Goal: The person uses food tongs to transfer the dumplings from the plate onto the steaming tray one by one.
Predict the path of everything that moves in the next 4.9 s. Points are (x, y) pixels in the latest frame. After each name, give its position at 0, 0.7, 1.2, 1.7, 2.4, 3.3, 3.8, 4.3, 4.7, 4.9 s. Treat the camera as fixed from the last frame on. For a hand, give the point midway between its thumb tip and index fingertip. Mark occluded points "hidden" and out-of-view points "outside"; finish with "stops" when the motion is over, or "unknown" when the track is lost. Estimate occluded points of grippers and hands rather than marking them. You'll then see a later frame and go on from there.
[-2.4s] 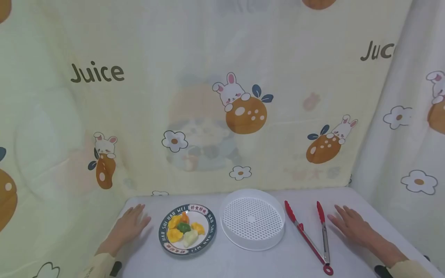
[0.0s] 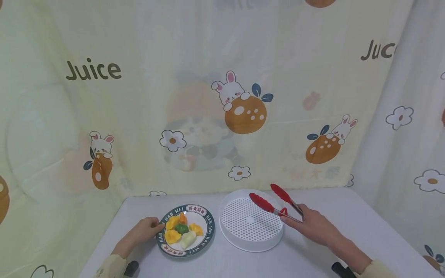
red-tipped metal tongs: (288, 210) (250, 215) (228, 230) (219, 242) (216, 245) (214, 247) (217, 246) (221, 239) (227, 233) (233, 230)
white dumpling: (188, 239) (188, 239) (188, 239) (188, 239) (188, 239) (188, 239) (194, 237) (199, 230) (206, 223) (212, 220)
right hand: (296, 212) (256, 215) (233, 229) (225, 240) (222, 246) (221, 249) (223, 245) (227, 239) (233, 234) (239, 231)

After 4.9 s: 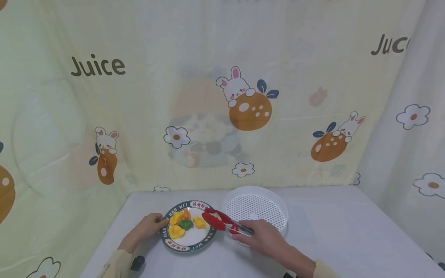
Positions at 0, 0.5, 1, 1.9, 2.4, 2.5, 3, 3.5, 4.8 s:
red-tipped metal tongs: (236, 227) (256, 217) (270, 216) (269, 215) (257, 210) (254, 211) (235, 219) (226, 230) (227, 229)
white dumpling: (216, 216) (237, 205) (251, 206) (253, 209) stops
right hand: (242, 228) (261, 218) (273, 217) (276, 217) (264, 211) (262, 212) (244, 219) (233, 229) (233, 230)

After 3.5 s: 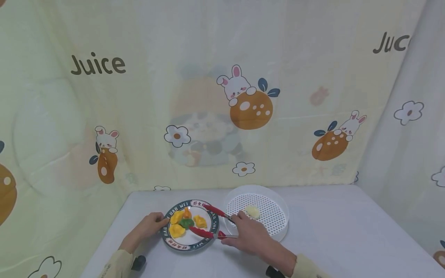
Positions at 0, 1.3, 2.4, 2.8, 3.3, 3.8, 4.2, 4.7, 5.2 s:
red-tipped metal tongs: (227, 229) (228, 228) (228, 224) (232, 222) (242, 220) (254, 216) (260, 219) (261, 223) (262, 223)
yellow dumpling: (200, 222) (202, 218) (201, 212) (205, 209) (214, 205) (227, 202) (235, 204) (235, 211) (236, 211)
right hand: (234, 228) (234, 230) (235, 226) (239, 223) (247, 220) (259, 218) (266, 220) (267, 225) (267, 223)

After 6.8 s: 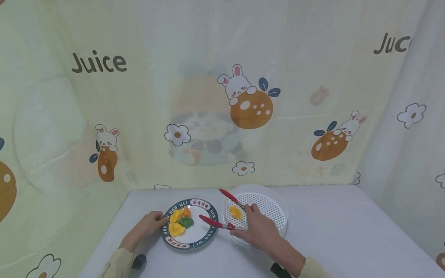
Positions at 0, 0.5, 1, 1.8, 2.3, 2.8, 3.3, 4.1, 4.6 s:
red-tipped metal tongs: (235, 219) (225, 225) (217, 219) (212, 217) (212, 218) (211, 215) (215, 216) (225, 220) (234, 220)
orange dumpling: (187, 212) (187, 212) (187, 212) (186, 209) (187, 208) (186, 204) (188, 205) (196, 206) (205, 206)
right hand: (245, 218) (233, 225) (224, 221) (219, 221) (219, 222) (220, 219) (223, 221) (232, 225) (241, 224)

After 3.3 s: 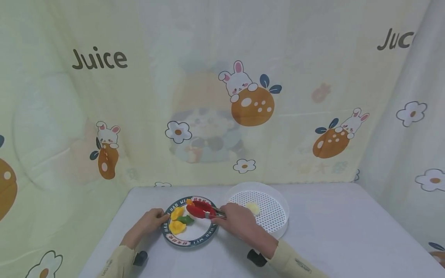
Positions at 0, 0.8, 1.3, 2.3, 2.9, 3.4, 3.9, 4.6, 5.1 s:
red-tipped metal tongs: (216, 214) (226, 217) (234, 217) (252, 212) (267, 210) (280, 208) (285, 207) (285, 206) (283, 203)
orange dumpling: (189, 202) (197, 204) (206, 203) (224, 196) (238, 195) (252, 192) (259, 194) (260, 195) (260, 198)
right hand: (224, 219) (233, 223) (242, 221) (259, 214) (274, 212) (285, 210) (291, 212) (293, 212) (290, 209)

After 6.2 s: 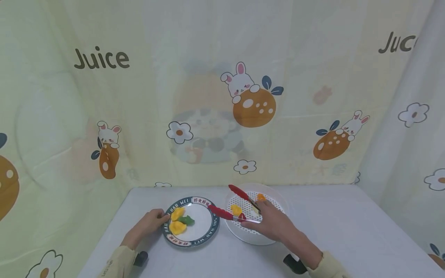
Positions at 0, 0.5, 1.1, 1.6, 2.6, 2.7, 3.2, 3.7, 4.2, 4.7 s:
red-tipped metal tongs: (248, 212) (227, 222) (220, 219) (213, 221) (214, 220) (215, 220) (229, 218) (249, 216) (263, 213) (277, 217)
green dumpling: (187, 221) (187, 221) (187, 221) (187, 221) (186, 215) (188, 214) (200, 209) (218, 204) (231, 199) (247, 204)
right hand: (255, 212) (235, 220) (228, 221) (220, 222) (221, 221) (222, 222) (237, 219) (256, 218) (268, 215) (285, 219)

